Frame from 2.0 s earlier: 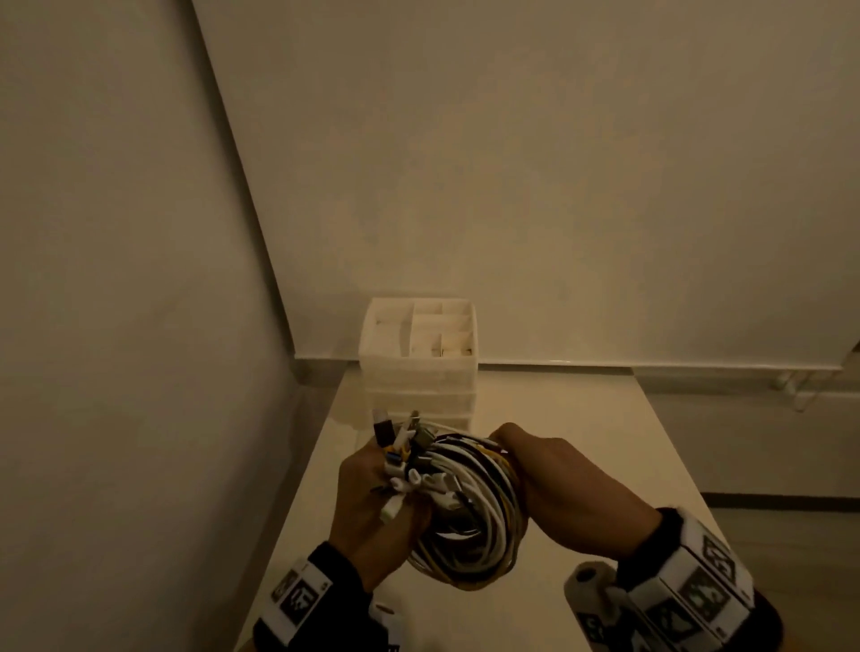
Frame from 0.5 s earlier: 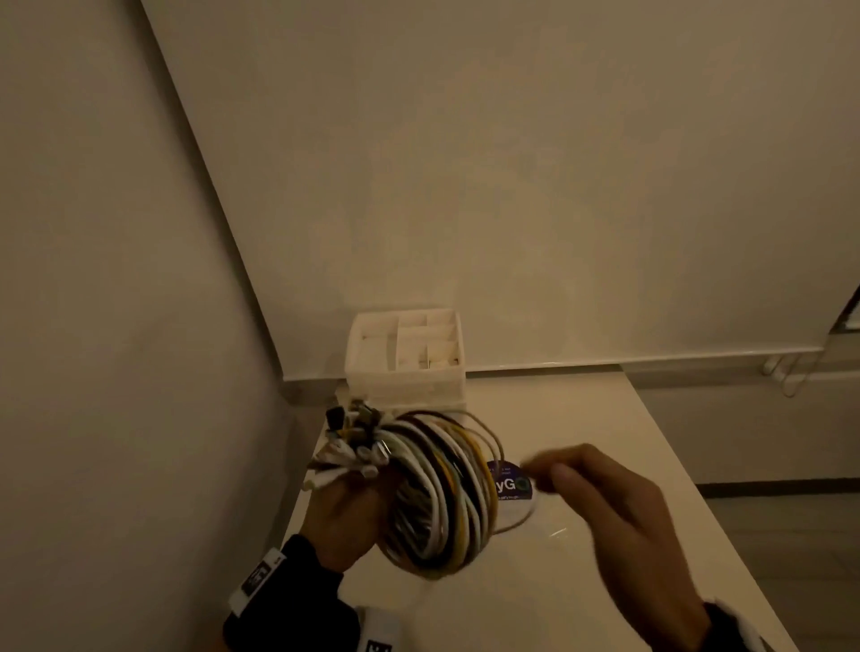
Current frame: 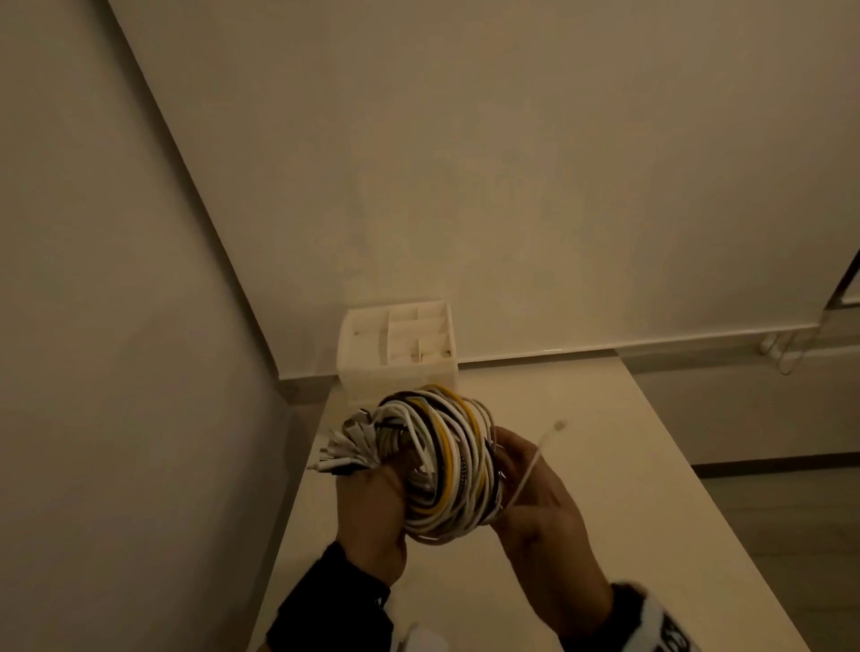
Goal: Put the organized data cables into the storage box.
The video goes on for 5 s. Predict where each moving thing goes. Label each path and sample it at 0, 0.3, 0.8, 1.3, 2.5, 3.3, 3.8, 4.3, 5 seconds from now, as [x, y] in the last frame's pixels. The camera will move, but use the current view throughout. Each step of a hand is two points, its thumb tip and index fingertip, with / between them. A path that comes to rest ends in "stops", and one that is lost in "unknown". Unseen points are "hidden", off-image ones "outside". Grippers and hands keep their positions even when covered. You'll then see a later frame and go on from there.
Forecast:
coiled bundle of data cables: [433, 462] [455, 511] [428, 602] [431, 582] [401, 468] [396, 446] [398, 444] [400, 446] [400, 453]
left hand: [419, 445]/[413, 425] [441, 491]/[435, 476] [408, 600]/[419, 588] [411, 563]/[418, 557] [393, 431]/[395, 453] [379, 429]/[390, 445] [384, 429]/[394, 437] [391, 420]/[398, 454] [383, 477]/[371, 463]
right hand: [498, 542]/[470, 443] [458, 485]/[460, 452] [438, 559]/[435, 573] [443, 540]/[432, 534] [407, 442]/[415, 455] [406, 462]/[414, 420] [414, 470]/[420, 439] [401, 466]/[401, 446] [406, 472]/[400, 443]

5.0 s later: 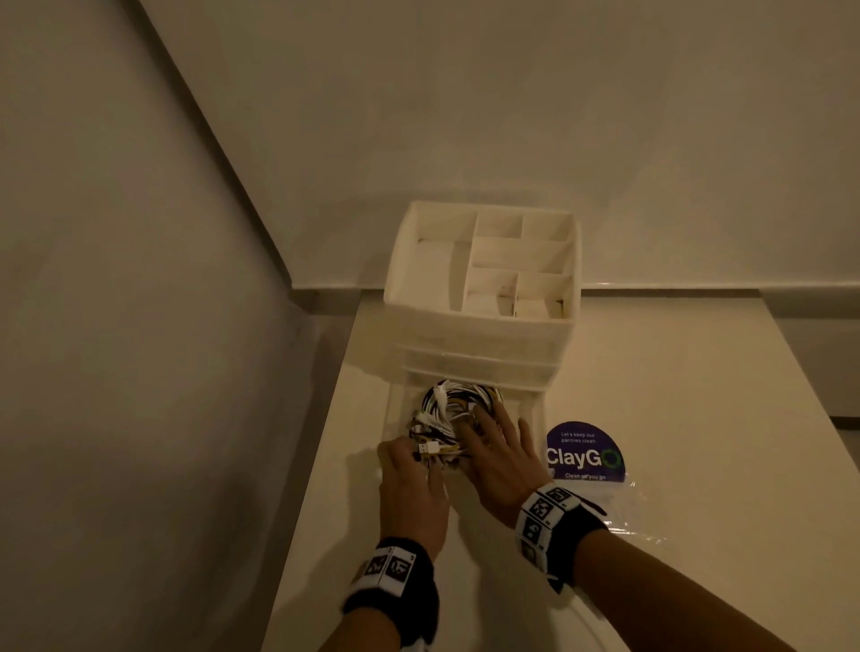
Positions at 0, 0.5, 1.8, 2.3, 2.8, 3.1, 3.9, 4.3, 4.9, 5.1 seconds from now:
coiled bundle of data cables: [453, 418] [454, 411] [462, 413] [466, 411] [442, 420] [455, 421] [459, 403] [461, 387] stops
clear plastic drawer: [465, 426] [465, 426] [465, 426] [465, 426] [465, 426] [468, 430] [476, 414] [476, 397] stops
left hand: [435, 465]/[419, 444] [423, 492]/[428, 451] [399, 443]/[391, 406] [409, 453]/[388, 403] [428, 457]/[388, 394] [400, 473]/[383, 364] [407, 442]/[405, 363] [415, 408]/[402, 353] [442, 373]/[421, 347] [446, 370]/[419, 346]
right hand: [465, 456]/[458, 413] [435, 452]/[426, 412] [408, 438]/[402, 408] [425, 456]/[421, 428] [463, 412]/[458, 390] [545, 485]/[556, 387] [542, 455]/[549, 368] [537, 415]/[550, 369] [500, 378]/[537, 354] [500, 384]/[543, 357]

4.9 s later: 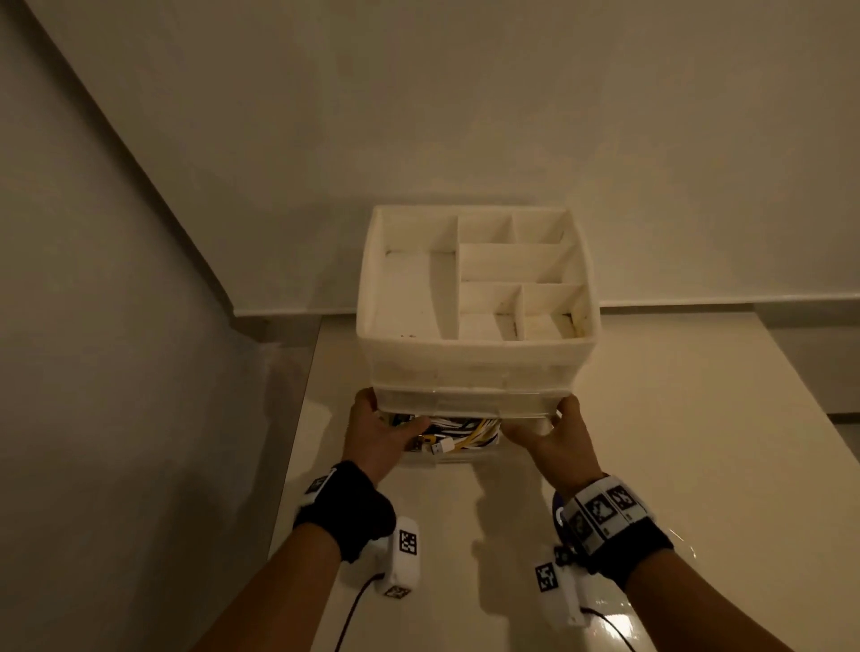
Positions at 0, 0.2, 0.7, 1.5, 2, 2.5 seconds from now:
left hand: [428, 420]/[400, 389] [432, 417]/[396, 387] [440, 442]/[406, 393] [415, 469]/[393, 391] [406, 430]/[388, 414] [402, 425]/[385, 420]
right hand: [499, 425]/[537, 389] [497, 429]/[542, 392] [486, 429]/[540, 386] [542, 470]/[542, 393] [529, 433]/[541, 405] [527, 431]/[539, 409]

